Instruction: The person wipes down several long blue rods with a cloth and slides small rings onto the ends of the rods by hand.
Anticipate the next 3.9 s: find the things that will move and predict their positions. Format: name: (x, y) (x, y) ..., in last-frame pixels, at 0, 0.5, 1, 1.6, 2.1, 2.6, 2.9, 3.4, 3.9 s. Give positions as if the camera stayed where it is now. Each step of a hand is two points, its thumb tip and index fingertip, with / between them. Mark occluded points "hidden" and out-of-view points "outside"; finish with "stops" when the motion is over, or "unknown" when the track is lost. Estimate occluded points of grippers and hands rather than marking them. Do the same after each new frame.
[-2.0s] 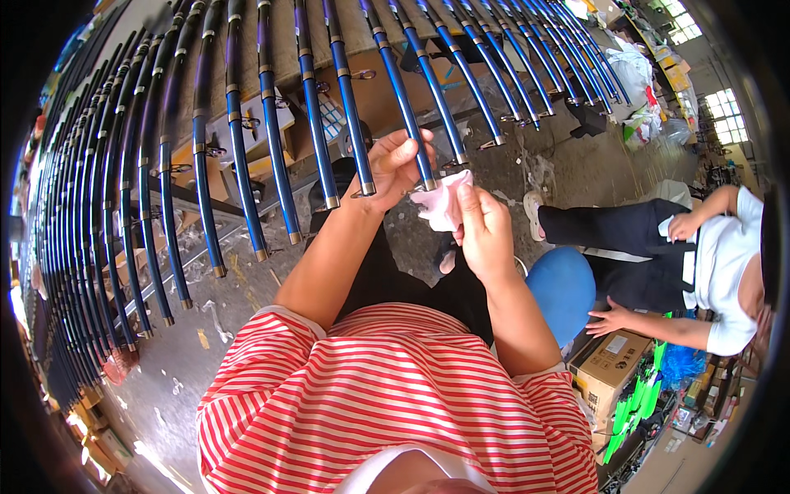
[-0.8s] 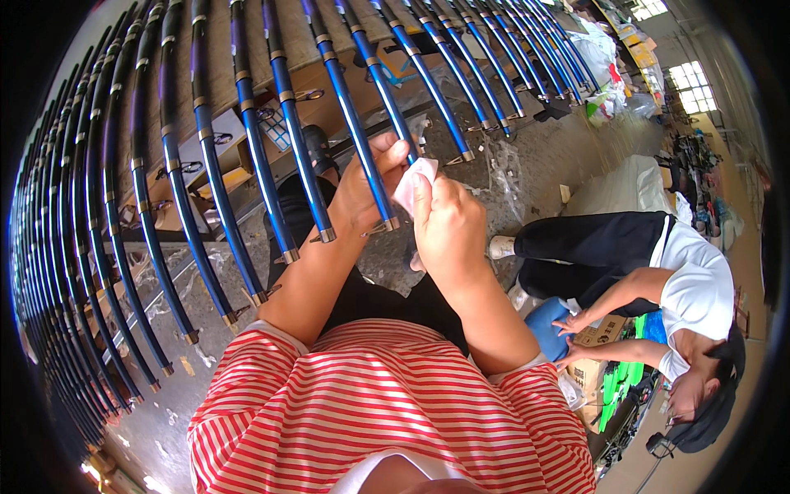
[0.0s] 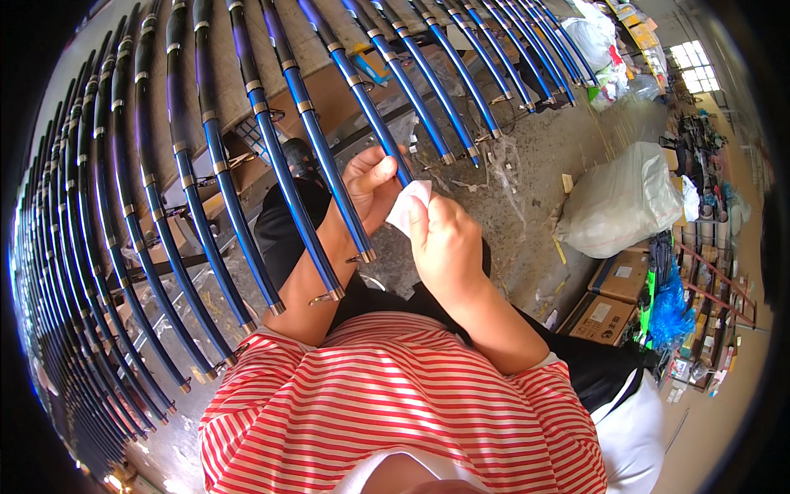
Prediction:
pale pink cloth: (407, 205) (455, 200) (441, 193) (440, 207) (437, 220) (435, 217) (428, 219) (449, 208) (455, 164)
blue fishing rod: (374, 35) (374, 35) (371, 49) (367, 53) (369, 52) (374, 54) (379, 56) (372, 51) (383, 48)
left hand: (388, 163)/(401, 149) (395, 105)/(418, 104) (423, 140)/(434, 131) (393, 125)/(430, 129) (401, 73)/(402, 104) (400, 71)/(397, 108) (399, 73)/(395, 109) (375, 91)/(416, 107) (440, 111)/(450, 111)
right hand: (409, 205)/(421, 196) (487, 178)/(463, 198) (455, 171)/(448, 195) (454, 185)/(441, 198) (437, 204)/(426, 201) (441, 201)/(427, 207) (443, 202)/(422, 210) (466, 188)/(445, 192) (465, 149)/(466, 151)

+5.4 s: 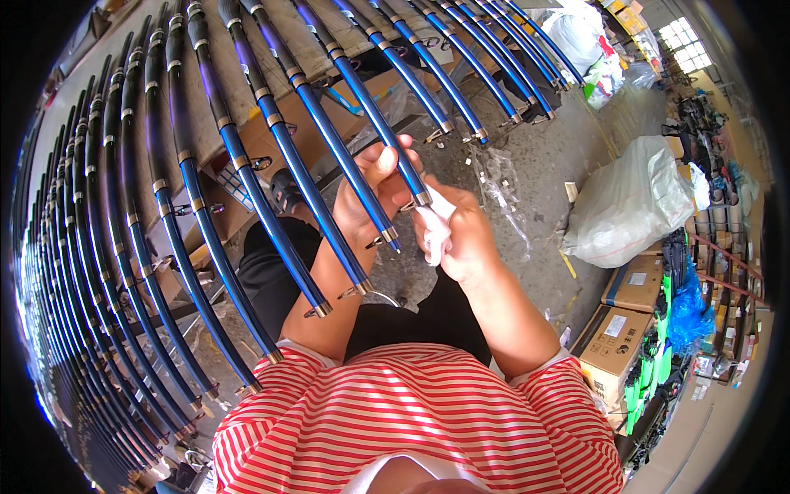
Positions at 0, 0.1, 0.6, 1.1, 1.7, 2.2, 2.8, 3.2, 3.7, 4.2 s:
pale pink cloth: (433, 226) (436, 224) (472, 197) (459, 216) (480, 195) (477, 178) (484, 175) (511, 152) (511, 148) (504, 162)
left hand: (385, 154)/(405, 144) (373, 149)/(405, 141) (404, 108)/(420, 109) (429, 149)/(441, 140) (404, 125)/(436, 124) (454, 115)/(466, 109) (432, 109)/(457, 104) (474, 91)/(486, 90) (484, 101)/(491, 98) (462, 96)/(478, 98)
right hand: (431, 182)/(410, 205) (438, 183)/(407, 199) (499, 159)/(468, 167) (471, 160)/(453, 195) (499, 163)/(470, 175) (491, 125)/(475, 161) (498, 145)/(471, 161) (537, 128)/(514, 130) (524, 111)/(501, 138) (514, 128)/(496, 149)

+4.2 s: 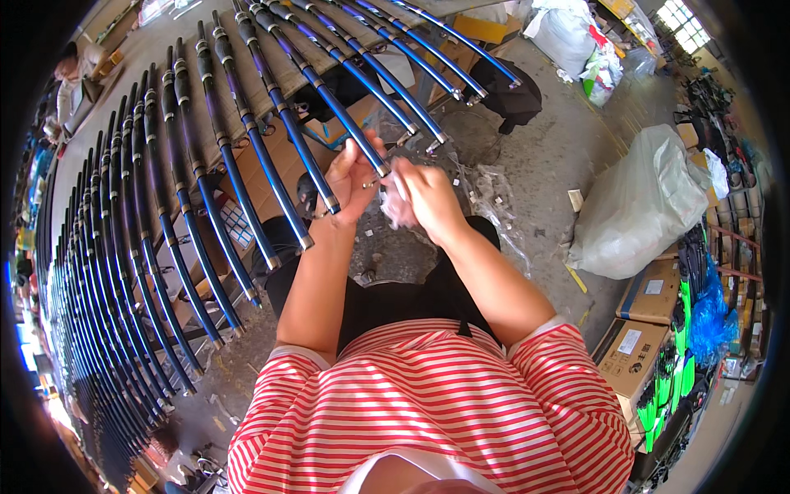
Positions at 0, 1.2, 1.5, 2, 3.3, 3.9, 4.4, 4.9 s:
pale pink cloth: (396, 201) (410, 164) (440, 180) (428, 131) (472, 130) (459, 125) (486, 116) (481, 115)
blue fishing rod: (390, 38) (390, 38) (390, 38) (390, 38) (391, 35) (394, 39) (370, 40) (370, 40)
left hand: (344, 143)/(370, 137) (391, 122)/(398, 115) (381, 123)/(401, 118) (413, 105)/(421, 98) (435, 97)/(442, 87) (439, 107)/(447, 95) (439, 86)/(454, 85) (454, 91)/(459, 83)
right hand: (402, 163)/(388, 188) (411, 137)/(420, 146) (439, 139)/(419, 165) (426, 125)/(438, 122) (480, 109)/(473, 114) (461, 115)/(461, 127) (496, 97)/(492, 98) (478, 85)/(472, 112)

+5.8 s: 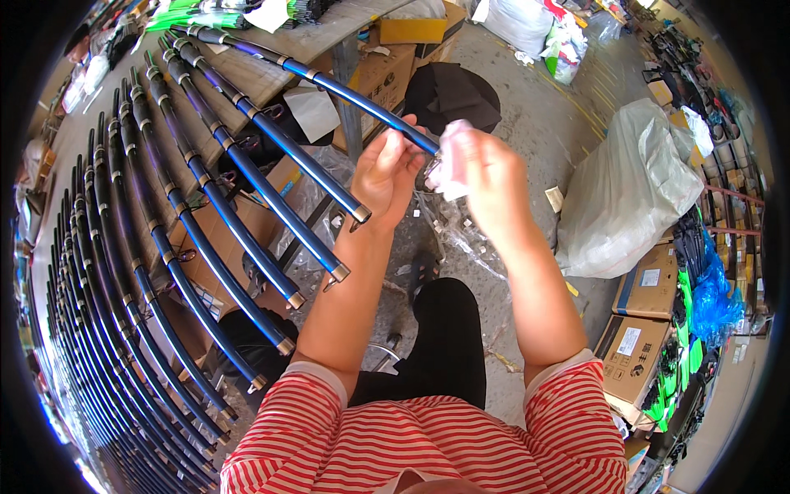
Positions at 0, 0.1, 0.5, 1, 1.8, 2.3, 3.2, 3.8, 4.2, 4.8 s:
pale pink cloth: (449, 162) (425, 160) (426, 186) (440, 226) (368, 341) (361, 356) (365, 369) (357, 381) (363, 382) (295, 458)
blue fishing rod: (311, 75) (309, 74) (300, 81) (262, 64) stops
left hand: (391, 138)/(408, 127) (401, 132)/(412, 120) (393, 144)/(399, 129) (370, 161)/(392, 147) (320, 378)/(332, 372) (308, 395)/(309, 382) (313, 394)/(307, 378) (303, 396)/(302, 387) (293, 393)/(298, 387) (184, 448)/(182, 441)
right hand: (461, 139)/(449, 142) (434, 144)/(437, 143) (424, 149)/(417, 172) (434, 207)/(423, 223) (360, 320)/(346, 337) (353, 336)/(338, 352) (349, 350)/(336, 358) (339, 364)/(328, 369) (348, 365)/(334, 371) (268, 450)/(270, 442)

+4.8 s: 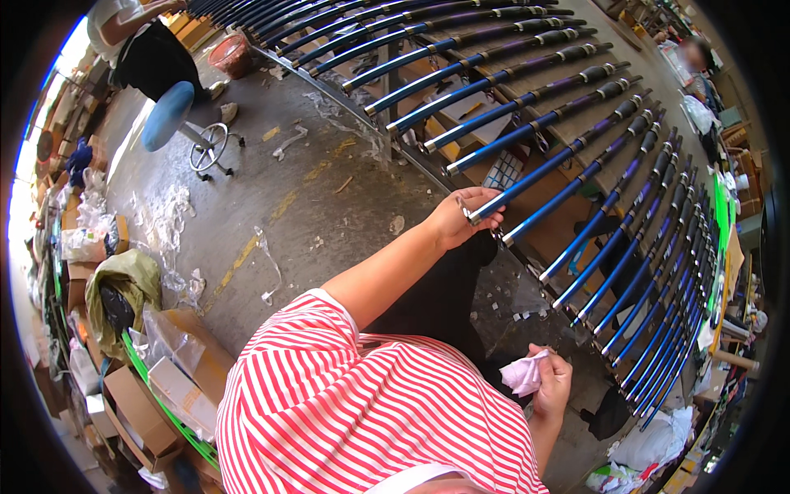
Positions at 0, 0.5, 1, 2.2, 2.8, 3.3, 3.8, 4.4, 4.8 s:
pale pink cloth: (523, 374) hidden hidden (441, 243) (443, 239) (442, 241) (494, 343) (567, 444) (695, 427)
blue fishing rod: (570, 151) (570, 149) (569, 147) (557, 152) (575, 144) (589, 151) hidden hidden hidden
left hand: (491, 195)/(501, 197) (510, 150)/(533, 175) (530, 169)/(549, 191) (555, 164)/(539, 175) (529, 176)/(537, 192) (525, 173)/(536, 191) (461, 252)/(462, 263) (428, 250)/(427, 253) (456, 284)/(455, 290)
right hand: (542, 356)/(534, 348) (486, 302)/(479, 297) (451, 241)/(462, 237) (460, 234)/(459, 236) (457, 232)/(457, 234) (452, 231)/(457, 238) (506, 344)/(524, 339) (564, 450)/(569, 449) (690, 431)/(694, 433)

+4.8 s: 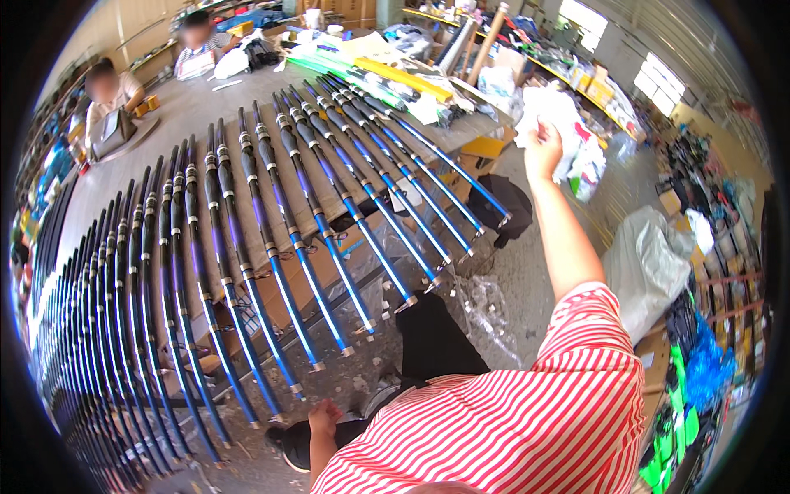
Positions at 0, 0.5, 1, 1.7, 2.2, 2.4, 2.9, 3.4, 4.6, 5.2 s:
pale pink cloth: (531, 126) (455, 124) stops
blue fishing rod: (413, 131) (413, 131) (464, 157) (459, 155) (451, 158) (451, 158) (451, 158) (446, 159) (442, 150) (442, 150)
blue fishing rod: (389, 151) (389, 151) (389, 151) (408, 170) (409, 170) (421, 169) (424, 164) stops
blue fishing rod: (364, 161) (364, 161) (377, 171) (384, 181) (385, 181) (398, 176) (405, 171) (411, 169) stops
blue fishing rod: hidden (357, 206) (357, 206) (357, 206) (357, 206) (357, 206) (357, 206) (357, 206) (357, 207) (374, 215)
blue fishing rod: hidden (325, 223) (325, 223) (325, 223) (325, 223) (325, 223) (325, 223) (325, 223) (325, 223) (340, 232)
left hand: (324, 400)/(330, 402) (360, 381)/(363, 382) (465, 267)/(448, 250) (452, 233)/(450, 232) (427, 223)/(426, 218) (428, 222)/(442, 215) (429, 208)/(435, 194) (417, 248)/(431, 240) (374, 290)/(361, 280) (364, 320)/(365, 317)
right hand: (534, 132)/(540, 123) (486, 171)/(482, 182) (506, 232)/(488, 224) (479, 214)/(473, 217) (463, 206)/(455, 214) (468, 202)/(454, 216) (469, 209)/(457, 211) (503, 214)/(498, 230) (399, 288)/(386, 278) (392, 309)/(390, 309)

